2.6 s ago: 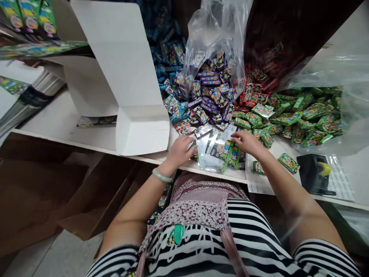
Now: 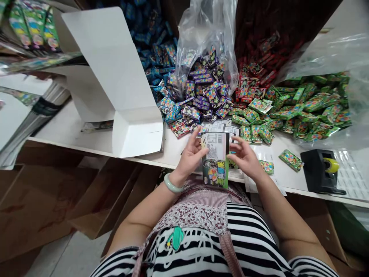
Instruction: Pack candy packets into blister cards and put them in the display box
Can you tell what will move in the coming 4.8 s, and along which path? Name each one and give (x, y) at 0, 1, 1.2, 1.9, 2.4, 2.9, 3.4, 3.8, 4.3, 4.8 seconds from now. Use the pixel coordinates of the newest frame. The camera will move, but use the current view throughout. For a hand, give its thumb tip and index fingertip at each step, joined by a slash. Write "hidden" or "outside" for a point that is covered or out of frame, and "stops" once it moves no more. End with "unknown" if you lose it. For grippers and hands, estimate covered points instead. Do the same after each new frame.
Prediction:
green and black blister card sleeve: (215, 159) (216, 165) (212, 167) (211, 165) (213, 167) (213, 166) (216, 167) (209, 168) stops
left hand: (210, 149)/(202, 128) (215, 145)/(211, 146) (213, 149)/(209, 151) (209, 151)/(206, 150) (209, 149)/(204, 147) (207, 149)/(203, 145) (211, 149)/(211, 148) (206, 146)/(208, 149) (210, 152)/(212, 144) (205, 149)/(206, 143)
right hand: (225, 155)/(228, 145) (221, 147)/(224, 147) (220, 150)/(223, 151) (230, 154)/(225, 147) (252, 149)/(250, 145) (251, 150)/(248, 150) (235, 148)/(236, 150) (210, 146)/(211, 147) (220, 142)/(218, 138) (268, 137)/(268, 131)

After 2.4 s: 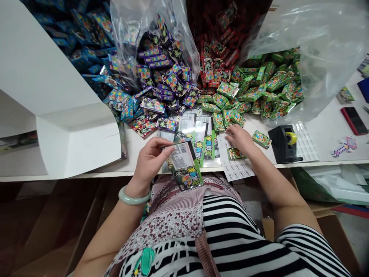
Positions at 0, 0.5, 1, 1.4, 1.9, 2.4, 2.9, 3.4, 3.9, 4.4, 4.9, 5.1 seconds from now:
green and black blister card sleeve: (184, 165) (184, 164) (187, 164) (179, 168) (184, 165) (184, 165) (175, 146) (180, 153) (166, 145) (168, 145) (171, 147) (175, 151)
green candy packet: hidden hidden hidden hidden (228, 119) (228, 119) (217, 125) (196, 128) (199, 131) (201, 128) (199, 138) (200, 146)
left hand: (175, 147)/(170, 145) (173, 146)/(169, 143) (179, 146)/(179, 145) (170, 145)/(175, 147) (178, 149)/(179, 140) (172, 147)/(174, 140) (144, 144)/(134, 139) (179, 164)/(179, 138) (173, 159)/(162, 131) (176, 160)/(165, 132) (177, 164)/(167, 133) (181, 166)/(173, 135)
right hand: (226, 136)/(224, 133) (225, 138)/(223, 139) (203, 141)/(206, 142) (176, 143)/(178, 144) (189, 136)/(187, 132) (239, 123)/(238, 116) (219, 124)/(219, 124) (199, 123)/(193, 124) (200, 134)/(204, 125) (204, 138)/(194, 122) (206, 147)/(192, 134) (204, 152)/(190, 141)

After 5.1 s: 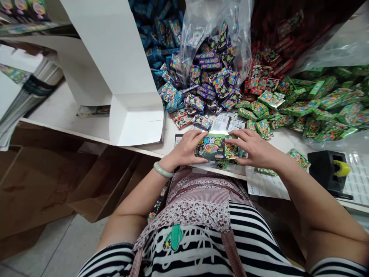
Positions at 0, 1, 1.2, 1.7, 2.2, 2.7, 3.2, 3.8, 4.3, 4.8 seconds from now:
green and black blister card sleeve: (208, 146) (199, 136) (195, 135) (199, 138) (200, 143) (202, 148) (203, 146) (205, 146) (203, 146) (192, 151)
red candy packet: hidden (253, 74) (254, 79) (232, 133) (233, 137) (228, 145) (229, 143) (228, 145) (222, 144) hidden
left hand: (208, 162)/(209, 131) (201, 149)/(197, 121) (198, 147)/(193, 120) (202, 153)/(198, 123) (203, 159)/(200, 128) (203, 162)/(205, 133) (203, 162)/(205, 133) (206, 163)/(206, 131) (205, 161)/(202, 130) (196, 168)/(192, 135)
right hand: (235, 155)/(225, 141) (248, 79)/(259, 75) (253, 75)/(256, 76) (230, 125)/(225, 123) (233, 148)/(228, 126) (231, 153)/(218, 136) (230, 153)/(220, 134) (229, 155)/(223, 135) (221, 150)/(218, 136) (199, 123)/(205, 119)

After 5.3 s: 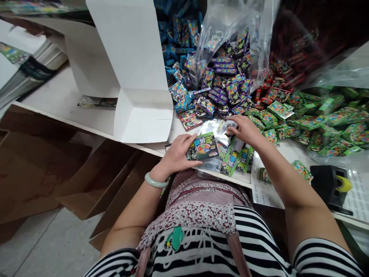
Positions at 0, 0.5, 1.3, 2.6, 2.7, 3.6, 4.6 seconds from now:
green and black blister card sleeve: (199, 148) (202, 150) (199, 148) (194, 150) (198, 152) (206, 155) (229, 165)
purple candy packet: (226, 131) (231, 137) (215, 142) hidden hidden hidden hidden
blue candy packet: hidden hidden hidden (229, 137) (230, 138) (230, 154) hidden
left hand: (202, 164)/(199, 133) (203, 167)/(201, 135) (202, 167)/(196, 134) (199, 166)/(196, 134) (200, 167)/(197, 136) (208, 173)/(207, 141) (224, 154)/(216, 134)
right hand: (228, 130)/(226, 122) (231, 148)/(229, 129) (220, 143)/(212, 135) (228, 134)/(225, 119) (232, 146)/(223, 128) (233, 162)/(223, 145) (241, 149)/(245, 133)

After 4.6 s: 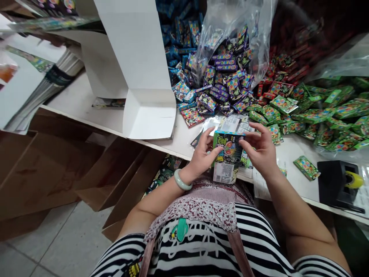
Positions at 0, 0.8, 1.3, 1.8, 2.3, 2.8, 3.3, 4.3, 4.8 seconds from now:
green and black blister card sleeve: (226, 158) (227, 160) (221, 162) (218, 162) (219, 163) (226, 160) (229, 162) (219, 161) (220, 162)
left hand: (221, 147)/(213, 128) (215, 143)/(215, 142) (222, 142)/(216, 143) (217, 143)/(214, 146) (218, 149)/(219, 140) (218, 144)/(215, 140) (220, 144)/(217, 140) stops
right hand: (238, 142)/(242, 127) (230, 147)/(230, 146) (227, 144)/(231, 146) (227, 151)/(227, 149) (231, 149)/(231, 149) (264, 148)/(260, 147) (261, 152)/(259, 151) (219, 141)/(226, 140) (219, 142)/(222, 140)

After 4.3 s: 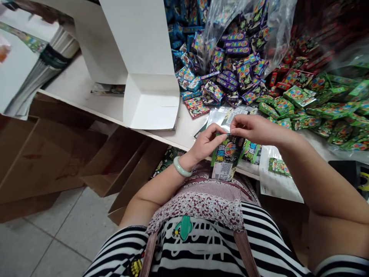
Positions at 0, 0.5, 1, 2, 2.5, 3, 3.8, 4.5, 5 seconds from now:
green and black blister card sleeve: (227, 156) (228, 157) (156, 78) (151, 99) (159, 100) (160, 98) (161, 94) stops
white sticker sheet: (279, 175) (279, 175) (279, 175) (279, 175) (279, 175) (279, 175) (283, 171) (294, 165) (294, 156)
left hand: (227, 136)/(225, 135) (232, 143)/(226, 134) (153, 103)/(150, 92) (155, 106)/(159, 96) (160, 109)/(172, 101) unknown
right hand: (227, 134)/(234, 134) (226, 135)/(230, 133) (242, 130)/(243, 132) (170, 132)/(164, 128) (174, 130)/(175, 131) (174, 131)/(168, 128) (290, 156)/(287, 152) (303, 146)/(303, 144) (308, 148)/(316, 145)

